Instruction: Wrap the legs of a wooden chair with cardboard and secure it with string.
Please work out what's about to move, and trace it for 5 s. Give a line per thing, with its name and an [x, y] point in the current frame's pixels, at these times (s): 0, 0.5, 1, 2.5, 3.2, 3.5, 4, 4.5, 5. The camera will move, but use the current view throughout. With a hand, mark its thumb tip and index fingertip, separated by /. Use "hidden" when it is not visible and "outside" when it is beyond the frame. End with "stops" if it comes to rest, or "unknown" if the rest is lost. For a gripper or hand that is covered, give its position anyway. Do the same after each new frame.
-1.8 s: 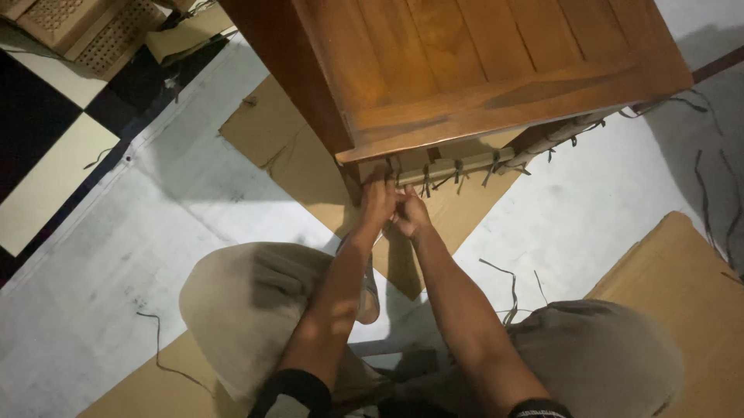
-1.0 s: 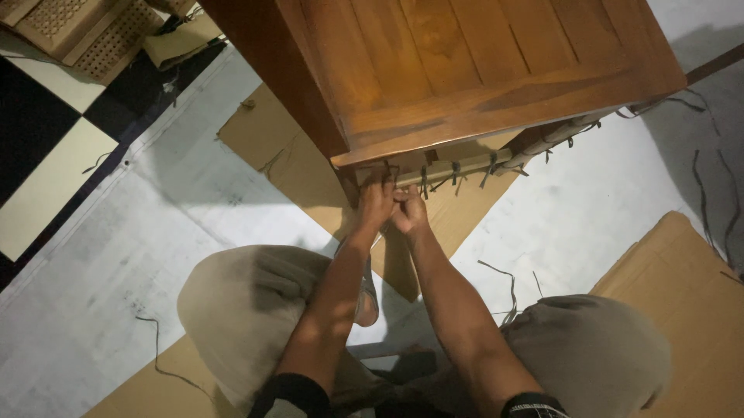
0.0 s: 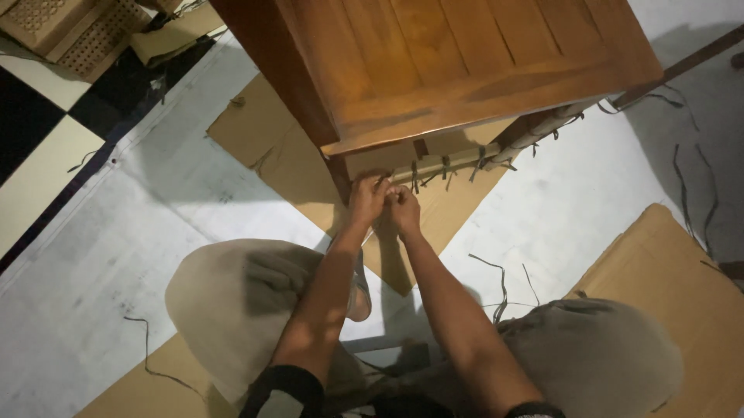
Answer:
left hand: [389, 180]/[387, 183] [396, 181]/[394, 178] [386, 185]/[394, 177] [387, 184]/[385, 181] [389, 181]/[389, 182] [391, 182]/[384, 180] [378, 171]/[373, 179] [373, 172]/[371, 183] [380, 174]/[376, 183]

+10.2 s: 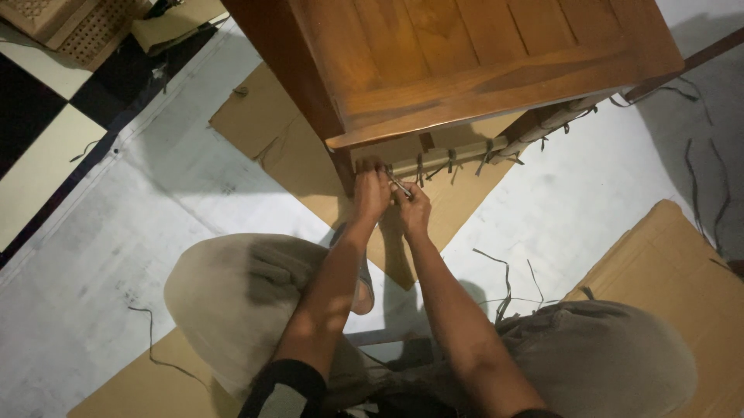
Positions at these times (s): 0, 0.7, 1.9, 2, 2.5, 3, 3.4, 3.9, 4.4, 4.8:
wooden chair: [459, 62] [459, 62] [459, 62] [459, 62] [459, 62] [444, 45] [453, 40] [434, 29] [435, 37] [402, 49]
large flat cardboard sheet: [363, 150] [363, 150] [363, 150] [363, 150] [363, 150] [363, 150] [372, 142] [361, 128] [378, 121] [384, 134]
short black string: [394, 180] [395, 180] [390, 181] [388, 173] [388, 173] hidden hidden hidden [455, 156] [433, 178]
left hand: [381, 167]/[379, 176] [387, 168]/[385, 166] [380, 165]/[377, 178] [387, 171]/[375, 175] [387, 173]/[378, 167] [316, 141]/[297, 133] [319, 149]/[323, 135] [357, 126]/[364, 115] [401, 144]/[408, 131] [424, 184]/[424, 183]
right hand: [392, 186]/[394, 184] [398, 188]/[401, 186] [395, 203]/[395, 204] [397, 204]/[396, 205] [429, 175]/[425, 180] [483, 110]/[486, 94] [466, 95]/[496, 83] [518, 39]/[514, 32] [564, 36]/[548, 40] [481, 164]/[474, 165]

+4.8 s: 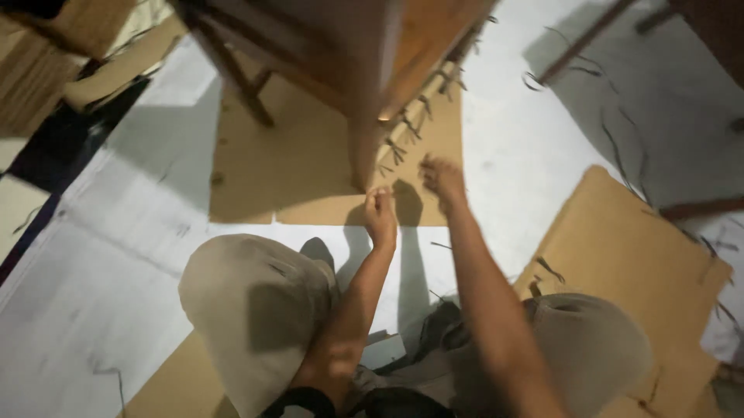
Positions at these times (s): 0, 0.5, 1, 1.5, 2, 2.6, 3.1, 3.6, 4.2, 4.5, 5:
cardboard strip: hidden [594, 356] [594, 356] [606, 384] [673, 318] [423, 223] [361, 213] [361, 213] [371, 209] [367, 210] [375, 206]
left hand: [383, 187]/[384, 186] [444, 244]/[445, 247] [484, 299]/[483, 300] [482, 304]/[479, 304] [510, 275]/[513, 259] [404, 217]/[390, 197] [370, 211]/[349, 200] [366, 218]/[348, 191] [375, 224]/[352, 204] [367, 232]/[344, 213] [393, 246]/[394, 247]
right hand: [434, 159]/[428, 161] [453, 246]/[452, 245] [498, 317]/[496, 313] [524, 348]/[537, 349] [578, 289]/[587, 290] [425, 218]/[424, 212] [372, 211]/[385, 196] [370, 208]/[382, 187] [367, 212]/[394, 185] [365, 215]/[398, 186] [395, 238]/[408, 224]

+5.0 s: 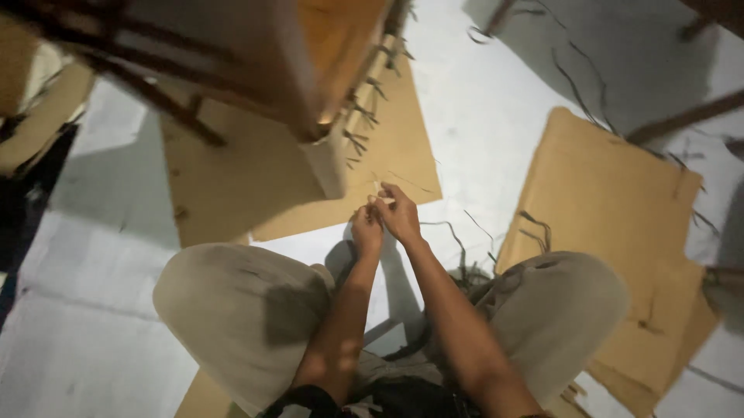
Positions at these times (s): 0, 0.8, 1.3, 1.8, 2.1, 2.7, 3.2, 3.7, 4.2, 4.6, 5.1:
cardboard strip: [328, 166] [328, 166] [328, 166] [328, 166] [328, 166] [328, 166] [338, 161] [338, 159] [337, 161] [339, 162] [340, 151]
bent black string: [449, 225] [454, 227] [476, 222] [459, 209] [438, 199] [373, 157] [352, 158] [350, 156] [340, 155] [315, 168] [333, 156]
left hand: [374, 212]/[375, 213] [444, 245]/[441, 244] [473, 226]/[472, 220] [455, 210]/[452, 208] [434, 199]/[430, 195] [361, 175]/[324, 174] [351, 175]/[343, 176] [341, 172]/[336, 192] [310, 134]/[321, 136] [327, 165]/[326, 176] [334, 161]/[335, 160]
right hand: [371, 200]/[381, 185] [461, 259]/[460, 257] [466, 243]/[471, 235] [453, 229]/[451, 223] [436, 213]/[434, 211] [381, 156]/[377, 140] [347, 167]/[348, 152] [337, 170]/[337, 144] [349, 167]/[343, 146] [347, 161]/[345, 128] [340, 160]/[359, 134]

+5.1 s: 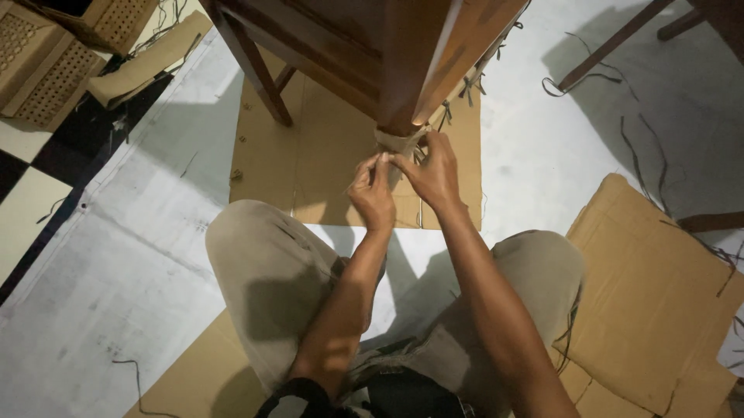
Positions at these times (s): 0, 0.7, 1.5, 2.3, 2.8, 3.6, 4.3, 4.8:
bent black string: [392, 150] [396, 154] [396, 160] [397, 162] [401, 164] [397, 163] [397, 155] [395, 155]
left hand: [387, 158]/[387, 157] [399, 164]/[396, 164] [397, 162]/[397, 168] [400, 179]/[399, 171] [402, 178]/[394, 171] [394, 170]/[394, 171] [392, 161]/[391, 164] [396, 167]/[394, 158]
right hand: [391, 159]/[414, 140] [407, 158]/[406, 154] [407, 184]/[402, 176] [401, 161]/[401, 167] [400, 168]/[401, 168] [404, 173]/[401, 167] [405, 164]/[403, 164] [403, 166]/[400, 163]

